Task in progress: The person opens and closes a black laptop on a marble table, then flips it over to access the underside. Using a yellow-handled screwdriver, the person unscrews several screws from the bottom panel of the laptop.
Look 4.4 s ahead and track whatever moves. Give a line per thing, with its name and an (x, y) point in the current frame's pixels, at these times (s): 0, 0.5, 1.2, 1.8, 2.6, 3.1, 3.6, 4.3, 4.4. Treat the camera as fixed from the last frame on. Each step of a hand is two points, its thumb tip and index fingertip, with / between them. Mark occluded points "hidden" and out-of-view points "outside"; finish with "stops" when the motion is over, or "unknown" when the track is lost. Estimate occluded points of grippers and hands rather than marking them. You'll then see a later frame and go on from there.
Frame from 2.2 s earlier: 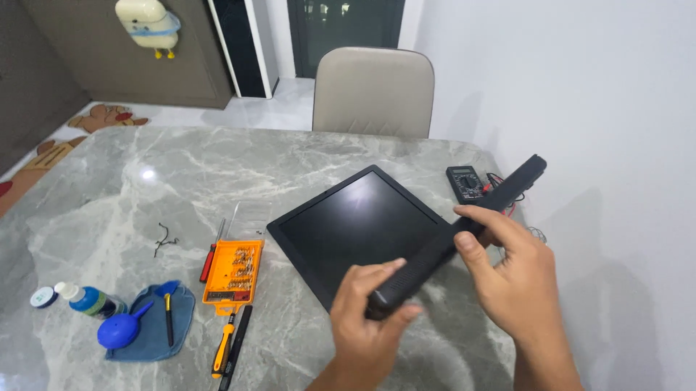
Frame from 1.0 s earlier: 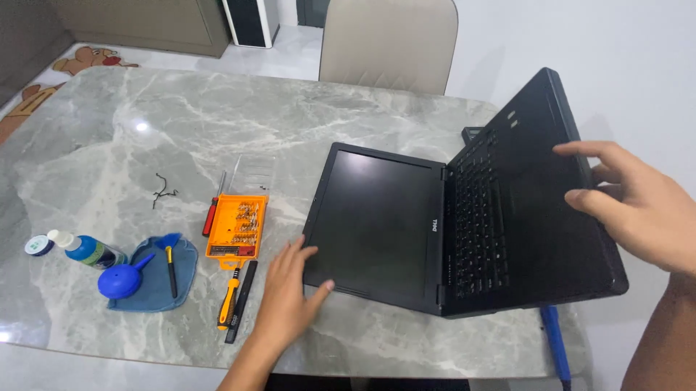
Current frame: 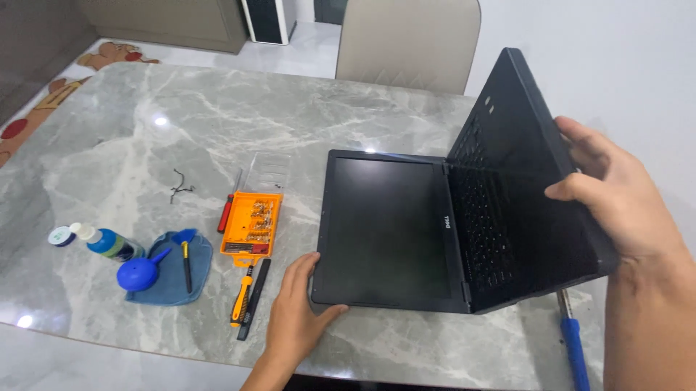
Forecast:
black Dell laptop: (457, 217) (401, 217) (406, 237) (419, 238) (417, 235) (412, 223) stops
left hand: (344, 305)/(317, 254) (339, 312)/(300, 252) (306, 299)/(287, 260) (337, 217)/(322, 191) (360, 312)/(317, 272) (344, 279)/(313, 242) (336, 295)/(307, 261) (257, 296)/(248, 281) (257, 294)/(245, 284)
right hand: (552, 193)/(555, 122) (361, 218)/(354, 160) (362, 301)/(323, 259) (371, 314)/(363, 267) (450, 314)/(501, 261) (434, 297)/(492, 251) (439, 305)/(490, 254) stops

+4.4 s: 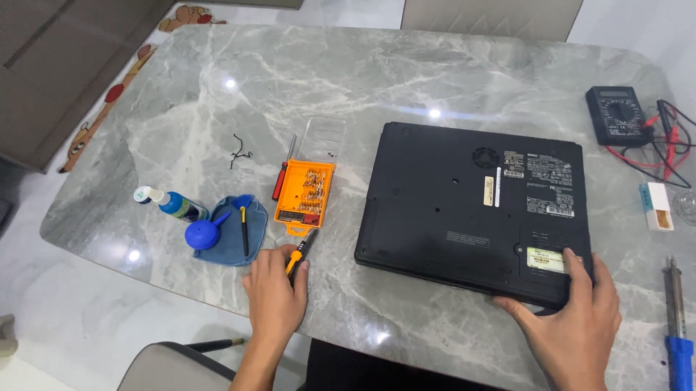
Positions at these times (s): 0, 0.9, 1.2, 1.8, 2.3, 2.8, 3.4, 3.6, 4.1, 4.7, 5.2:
yellow and black screwdriver: (294, 261) (330, 288) (490, 346) (566, 270) (557, 274) (555, 283) (548, 278) (545, 275) (535, 272) (523, 264) (525, 267)
left hand: (304, 264)/(293, 253) (326, 294)/(343, 264) (483, 346)/(509, 307) (463, 290)/(496, 287) (464, 291)/(494, 286) (496, 281)/(505, 258) (525, 285)/(533, 276) (525, 284)/(528, 275) (521, 285)/(521, 278) (515, 288)/(517, 277) (515, 282)/(515, 264)
right hand: (498, 298)/(569, 251) (523, 296)/(568, 271) (485, 368)/(492, 339) (573, 270)/(579, 259) (559, 279)/(567, 262) (566, 292)/(586, 275) (559, 286)/(572, 270) (570, 288)/(563, 271) (551, 275)/(535, 259) (524, 261)/(516, 244) (532, 274)/(515, 247)

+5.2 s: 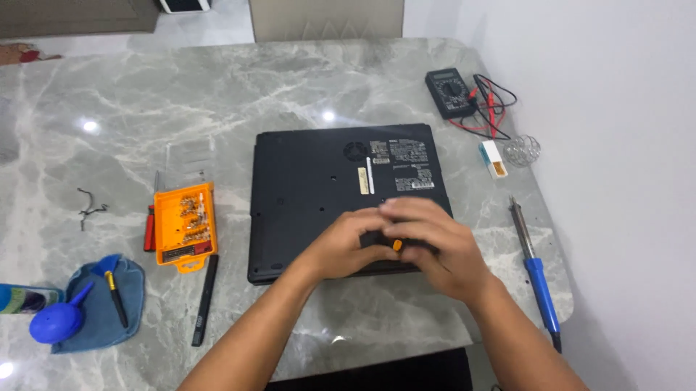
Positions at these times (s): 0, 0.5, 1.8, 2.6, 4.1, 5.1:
left hand: (401, 257)/(397, 241) (399, 258)/(397, 249) (399, 256)/(401, 241) (400, 260)/(387, 244) (378, 269)/(377, 236) (362, 273)/(363, 251)
right hand: (399, 249)/(384, 229) (394, 254)/(395, 227) (400, 233)/(384, 228) (388, 241)/(382, 228) (393, 239)/(384, 221) (385, 267)/(381, 221)

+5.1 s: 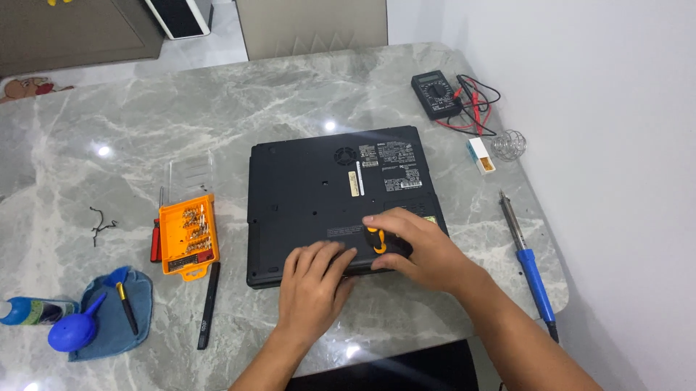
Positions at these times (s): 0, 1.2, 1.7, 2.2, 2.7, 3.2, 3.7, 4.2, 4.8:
left hand: (353, 273)/(352, 251) (366, 277)/(360, 253) (368, 267)/(367, 258) (369, 269)/(365, 257) (368, 270)/(365, 255) (376, 256)/(377, 240) (384, 255)/(376, 245) (380, 254)/(374, 246) (377, 258)/(366, 251)
right hand: (373, 265)/(365, 221) (388, 239)/(381, 216) (373, 254)/(359, 241) (374, 249)/(370, 228) (384, 239)/(358, 228) (371, 240)/(354, 234) (365, 251)/(381, 238) (368, 242)/(349, 240) (359, 248)/(365, 243)

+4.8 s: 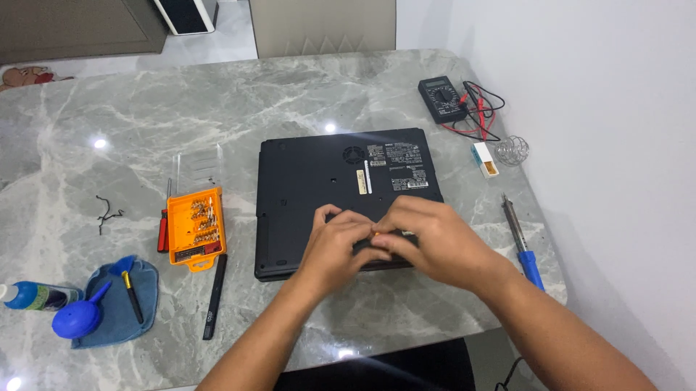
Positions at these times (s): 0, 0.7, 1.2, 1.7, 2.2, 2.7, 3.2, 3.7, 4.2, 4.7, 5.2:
yellow and black screwdriver: (378, 236) (388, 244) (393, 244) (391, 244) (389, 240) (388, 246) (387, 246) (397, 239) (385, 252) (385, 241) (383, 242)
left hand: (385, 254)/(375, 247) (392, 256)/(381, 253) (384, 249)/(384, 244) (390, 255)/(385, 240) (392, 254)/(377, 251) (380, 254)/(377, 253) (382, 259)/(376, 251) (382, 272)/(382, 249) (381, 278)/(374, 247) (393, 253)/(384, 243) (389, 256)/(386, 246)
right hand: (372, 242)/(378, 237) (368, 257)/(376, 250) (381, 235)/(367, 233) (382, 241)/(380, 237) (379, 251)/(386, 236) (390, 236)/(374, 235) (383, 254)/(376, 236) (395, 242)/(387, 224) (389, 253)/(376, 247) (381, 257)/(379, 234) (387, 248)/(371, 236)

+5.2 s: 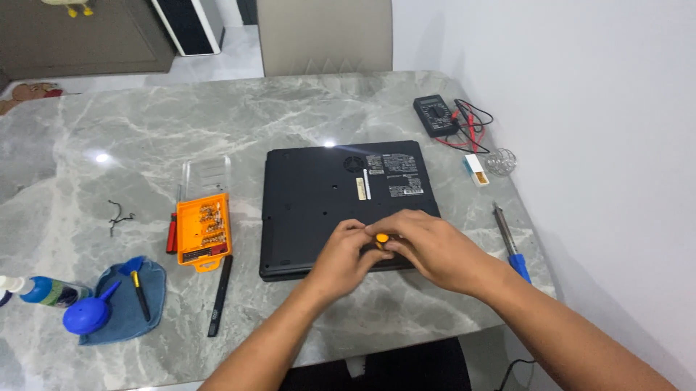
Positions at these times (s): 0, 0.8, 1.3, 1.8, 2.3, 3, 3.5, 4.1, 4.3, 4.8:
yellow and black screwdriver: (382, 240) (383, 237) (390, 236) (394, 236) (395, 232) (398, 225) (496, 205) (461, 228) (462, 228) (455, 223)
left hand: (387, 255)/(384, 246) (392, 256)/(390, 246) (379, 279)/(374, 242) (379, 269)/(379, 251) (378, 269)/(380, 245) (376, 272)/(379, 253) (387, 262)/(391, 253) (426, 255)/(438, 250) (431, 254)/(439, 249) (441, 243)/(445, 226)
right hand: (386, 243)/(371, 232) (383, 238)/(368, 227) (392, 229)/(378, 224) (397, 235)/(381, 222) (385, 245)/(377, 236) (405, 220)/(386, 206) (510, 185)/(514, 179) (459, 229)/(467, 211) (460, 229)/(466, 213) (452, 233)/(458, 217)

